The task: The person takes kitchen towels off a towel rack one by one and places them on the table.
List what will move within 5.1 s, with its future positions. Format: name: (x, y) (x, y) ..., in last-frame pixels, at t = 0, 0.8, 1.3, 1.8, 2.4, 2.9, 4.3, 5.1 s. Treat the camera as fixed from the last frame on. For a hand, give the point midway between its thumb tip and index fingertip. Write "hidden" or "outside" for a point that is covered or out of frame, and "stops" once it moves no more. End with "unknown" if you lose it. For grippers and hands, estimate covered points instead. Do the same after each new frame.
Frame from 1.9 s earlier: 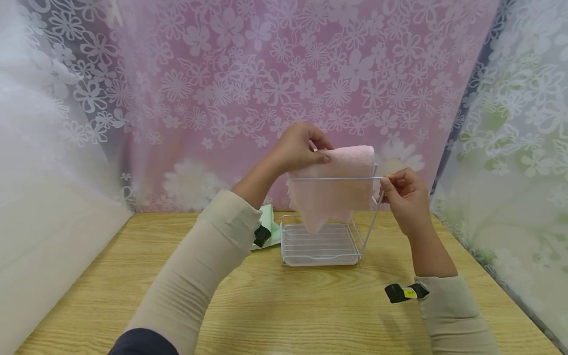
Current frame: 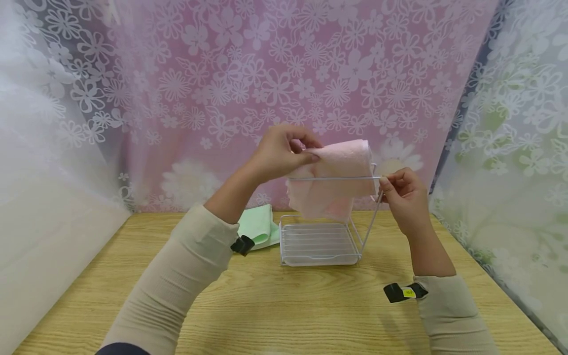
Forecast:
pink towel with white hem: (329, 168) (327, 163) (321, 161) (313, 161) (301, 161) (285, 166) (237, 171) (220, 203)
left hand: (325, 155) (309, 154) (298, 151) (286, 154) (269, 153) (250, 149) (202, 143) (207, 173)

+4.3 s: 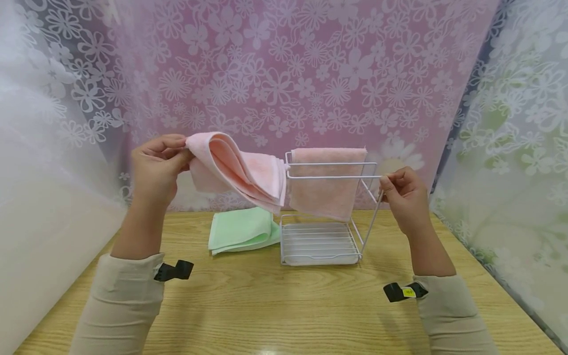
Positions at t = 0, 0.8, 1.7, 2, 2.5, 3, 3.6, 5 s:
pink towel with white hem: (236, 171) (220, 202) (208, 216) (203, 222) (196, 226) (184, 227) (175, 229) (171, 227)
left hand: (201, 143) (207, 173) (194, 191) (190, 197) (182, 207) (166, 211) (158, 219) (157, 226)

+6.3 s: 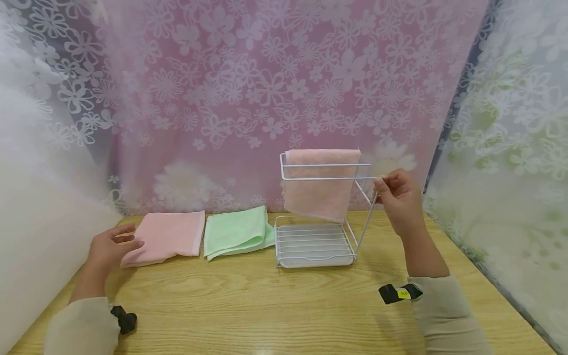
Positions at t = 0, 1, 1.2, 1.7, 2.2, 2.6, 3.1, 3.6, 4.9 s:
left hand: (148, 233) (164, 228) (167, 229) (175, 228) (185, 227) (192, 226) (204, 226) (216, 225) (250, 219)

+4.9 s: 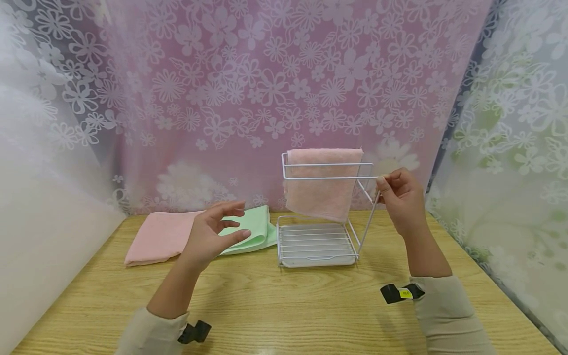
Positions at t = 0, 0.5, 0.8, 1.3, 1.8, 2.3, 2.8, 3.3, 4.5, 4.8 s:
left hand: (252, 218) (269, 215) (276, 206) (292, 196) (306, 177) (313, 165) (321, 153) (329, 151) (326, 150) (324, 152)

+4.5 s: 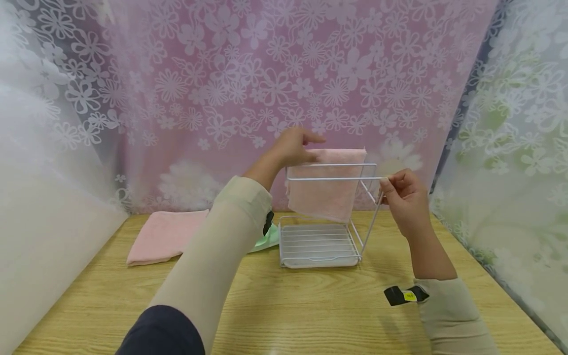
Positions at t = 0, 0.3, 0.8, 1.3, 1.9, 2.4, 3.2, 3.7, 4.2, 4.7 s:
fluffy pink towel with tag: (325, 184) (325, 184) (325, 184) (323, 181) (325, 177) (325, 176) (327, 170) (331, 167) (334, 164) (336, 161)
left hand: (329, 150) (327, 152) (325, 154) (326, 150) (330, 142) (329, 144) (332, 143) (336, 149) (332, 156) (326, 165)

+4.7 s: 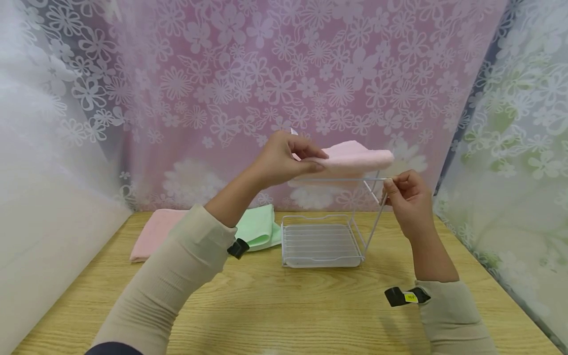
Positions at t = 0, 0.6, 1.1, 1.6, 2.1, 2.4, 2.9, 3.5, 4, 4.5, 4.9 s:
fluffy pink towel with tag: (342, 161) (335, 161) (324, 160) (315, 160) (306, 167) (299, 174) (283, 187) (255, 186) (242, 189) (226, 208) (222, 220)
left hand: (331, 164) (315, 168) (300, 169) (288, 171) (273, 176) (260, 179) (238, 175) (209, 172) (199, 171) (200, 181) (204, 193)

